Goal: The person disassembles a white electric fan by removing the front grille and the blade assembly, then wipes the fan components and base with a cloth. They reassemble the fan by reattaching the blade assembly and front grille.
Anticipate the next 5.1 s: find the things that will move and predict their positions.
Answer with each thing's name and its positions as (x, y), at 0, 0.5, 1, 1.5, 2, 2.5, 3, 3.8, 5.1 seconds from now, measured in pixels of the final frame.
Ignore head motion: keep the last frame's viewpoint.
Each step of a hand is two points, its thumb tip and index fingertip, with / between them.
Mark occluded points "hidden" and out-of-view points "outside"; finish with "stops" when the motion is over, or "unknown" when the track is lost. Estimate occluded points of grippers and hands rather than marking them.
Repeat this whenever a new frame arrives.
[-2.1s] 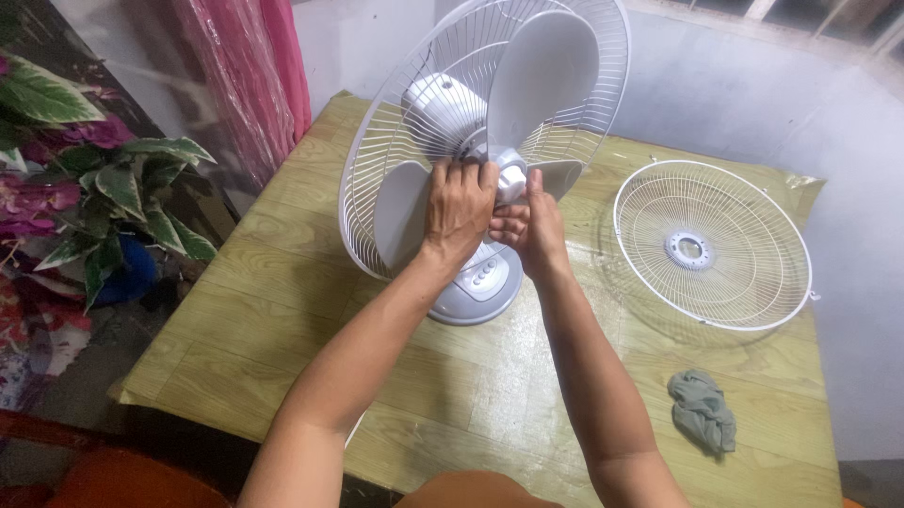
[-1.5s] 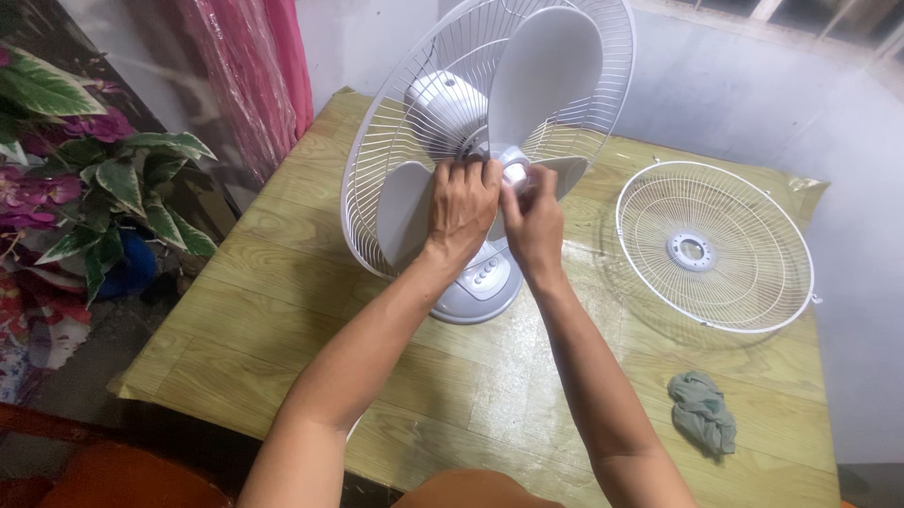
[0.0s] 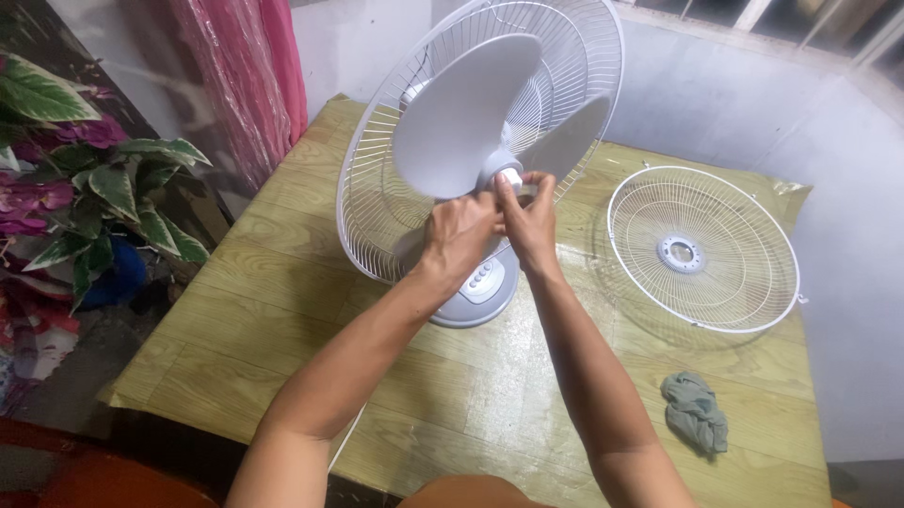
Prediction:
round wire front grille: (698, 250) (698, 250) (698, 250) (698, 250) (698, 250) (698, 250) (698, 250) (698, 250) (723, 221)
left hand: (483, 221)/(474, 211) (481, 110)/(500, 60) (479, 159)/(476, 147) (477, 109)/(453, 63) (452, 106)/(457, 68) (476, 102)/(481, 49) (476, 102)/(473, 43) (476, 106)/(477, 43) (633, 282)/(644, 260)
right hand: (500, 180)/(523, 180) (491, 185)/(512, 184) (505, 184)/(526, 186) (484, 197)/(511, 175) (491, 199)/(518, 179) (484, 190)/(515, 184) (489, 188)/(516, 182) (491, 198)/(521, 175) (639, 307)/(644, 299)

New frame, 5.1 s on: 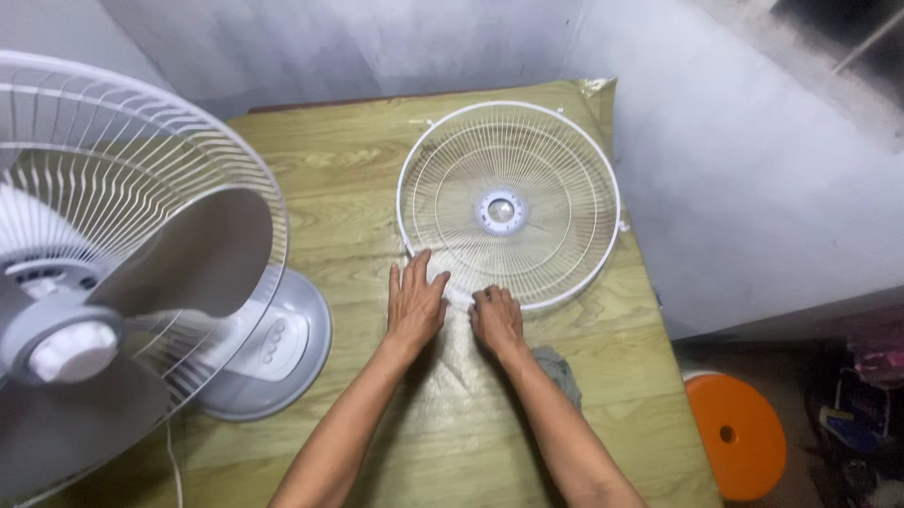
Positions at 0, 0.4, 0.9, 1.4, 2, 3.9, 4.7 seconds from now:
round wire front grille: (506, 207) (503, 243) (505, 338) (234, 400) outside hidden outside
white desk fan body: (155, 296) (155, 296) (155, 296) (155, 296) (155, 296) hidden (201, 302)
left hand: (443, 299)/(446, 272) (419, 322)/(409, 280) (338, 281)/(281, 234) outside outside unknown
right hand: (471, 310)/(475, 299) (485, 310)/(492, 309) (679, 247)/(669, 248) (482, 144)/(477, 136) (141, 29)/(148, 26) (275, 93)/(271, 81) (318, 139)/(305, 115)

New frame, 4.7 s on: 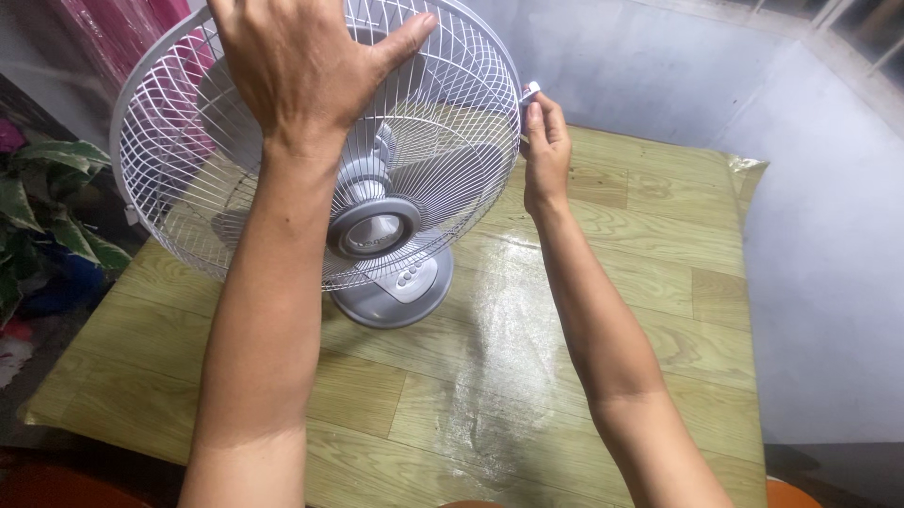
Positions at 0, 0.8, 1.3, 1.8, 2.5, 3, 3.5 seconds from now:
round wire front grille: (339, 162) (334, 167) (338, 170) (349, 174) (349, 176) (345, 176) (355, 171)
white desk fan body: (374, 219) (371, 222) (369, 224) (363, 233) (351, 238) (351, 238) (360, 236)
left hand: (419, 37)/outside (423, 46)/outside (431, 29)/(341, 14) (340, 47)/outside (122, 213)/(169, 207) (145, 213)/(174, 217) (170, 212)/(210, 204)
right hand: (532, 108)/(524, 93) (521, 118)/(528, 86) (513, 97)/(514, 59) (369, 7)/outside (390, 16)/outside (392, 24)/outside (367, 14)/outside

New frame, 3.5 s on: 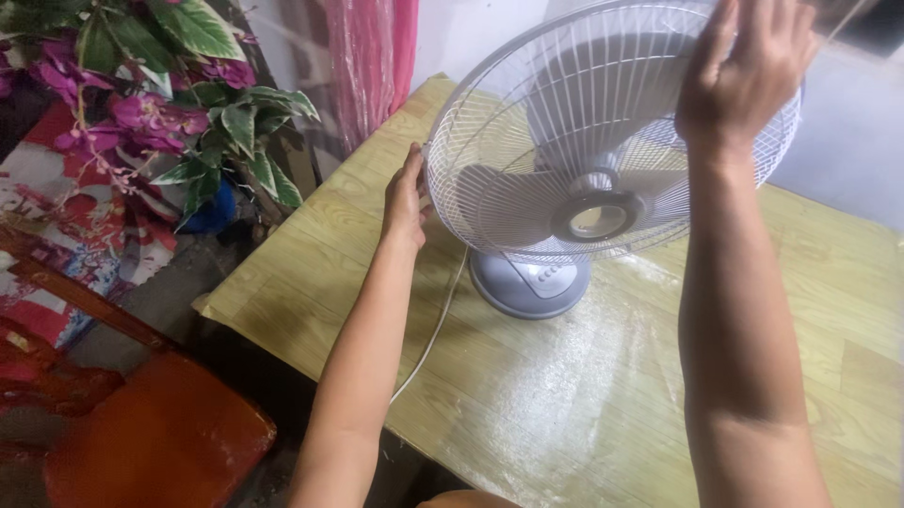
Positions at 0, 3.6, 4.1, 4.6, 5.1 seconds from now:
round wire front grille: (605, 148) (583, 128) (577, 137) (568, 137) (562, 141)
white desk fan body: (554, 212) (557, 202) (543, 202) stops
left hand: (414, 149)/(428, 152) (646, 127)/(673, 78) (438, 179)/(401, 160) (417, 217)/(435, 216) (427, 212)/(421, 215)

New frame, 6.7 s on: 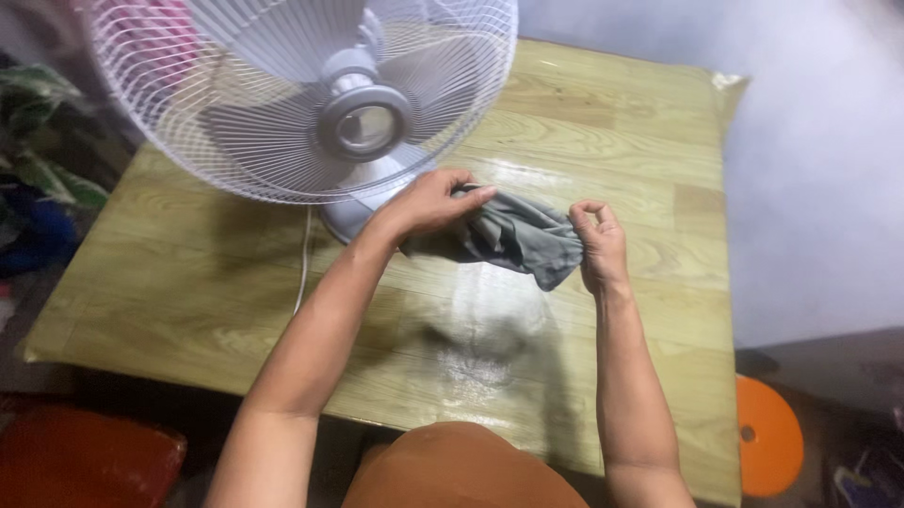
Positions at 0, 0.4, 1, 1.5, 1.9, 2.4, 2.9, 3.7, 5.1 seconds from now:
grey-green cloth: (511, 234) (479, 222) (427, 143) (396, 52) (454, 282) outside (359, 142) (361, 134) (484, 69)
white desk fan body: (360, 141) (360, 141) (351, 147) (344, 153) stops
left hand: (488, 198)/(473, 196) (488, 191)/(486, 179) unknown
right hand: (580, 212)/(579, 210) (521, 216)/(536, 196) (371, 163)/(380, 126) (348, 73)/(357, 27) (477, 223)/(475, 217) (344, 14)/outside (341, 151)/(339, 115) (335, 160)/(337, 116) (470, 59)/(515, 36)

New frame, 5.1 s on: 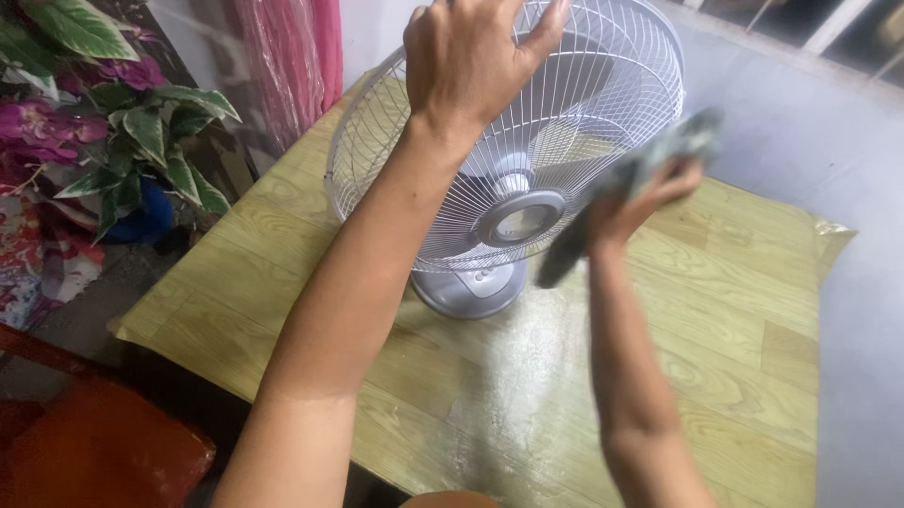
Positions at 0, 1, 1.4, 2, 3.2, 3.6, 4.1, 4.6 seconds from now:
round wire front grille: (513, 148) (509, 150) (505, 145) (502, 144) (526, 142) (523, 142) (522, 145) (530, 130)
grey-green cloth: (643, 172) (581, 233) (612, 196) (666, 32) (683, 117) (551, 244) (580, 213) (595, 179)
white desk fan body: (477, 209) (478, 210) (475, 207) (471, 206) (498, 202) (495, 202) (490, 206) (497, 198)
left hand: outside/(522, 7) outside/(527, 5) outside/(523, 14) outside outside outside/(544, 3) outside/(522, 18) outside
right hand: (634, 162)/(679, 150) (624, 185)/(650, 166) (606, 209)/(644, 194) (676, 52)/(680, 9) (677, 117)/(701, 94) (542, 241)/(578, 216) (581, 224)/(588, 195) (563, 195)/(579, 167)

